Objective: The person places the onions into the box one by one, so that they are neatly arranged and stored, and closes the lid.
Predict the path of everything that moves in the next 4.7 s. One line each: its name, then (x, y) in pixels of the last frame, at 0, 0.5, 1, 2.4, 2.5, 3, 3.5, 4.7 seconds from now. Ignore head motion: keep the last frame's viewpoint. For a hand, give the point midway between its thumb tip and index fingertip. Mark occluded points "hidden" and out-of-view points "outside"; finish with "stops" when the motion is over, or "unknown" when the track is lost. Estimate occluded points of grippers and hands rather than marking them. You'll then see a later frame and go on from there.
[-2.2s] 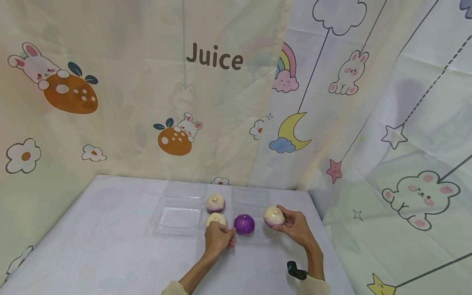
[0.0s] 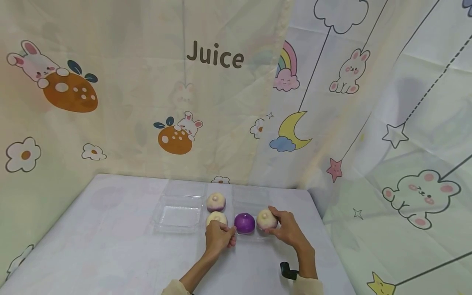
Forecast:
right hand: (269, 221) (266, 223) (265, 224) (266, 226) (265, 226) (265, 226) (265, 225) (277, 200)

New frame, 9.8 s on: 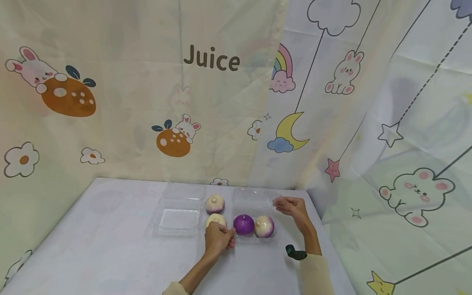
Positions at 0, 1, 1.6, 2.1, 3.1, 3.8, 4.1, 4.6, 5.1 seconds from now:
right hand: (280, 201) (280, 204) (280, 205) (279, 207) (279, 210) (278, 213) stops

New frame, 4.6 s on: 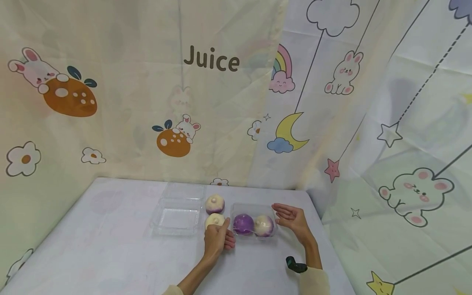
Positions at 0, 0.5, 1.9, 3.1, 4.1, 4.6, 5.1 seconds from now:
right hand: (277, 214) (277, 214) (280, 236) (278, 242) (278, 240) (277, 237) (277, 236)

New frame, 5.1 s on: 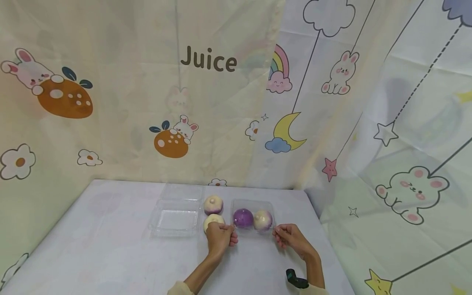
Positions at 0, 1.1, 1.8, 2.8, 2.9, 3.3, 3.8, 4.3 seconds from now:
left hand: (236, 230) (233, 230) (194, 212) (148, 218) (148, 219) (148, 223) stops
right hand: (276, 235) (280, 230) (283, 219) (270, 211) (268, 211) (265, 211) (258, 210) (243, 212)

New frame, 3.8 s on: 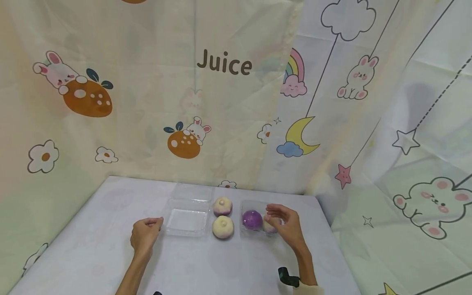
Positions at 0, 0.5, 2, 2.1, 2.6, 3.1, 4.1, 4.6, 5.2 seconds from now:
right hand: (268, 214) (253, 215) (229, 222) (229, 222) (225, 224) (223, 225) (222, 230) (221, 230) (222, 226)

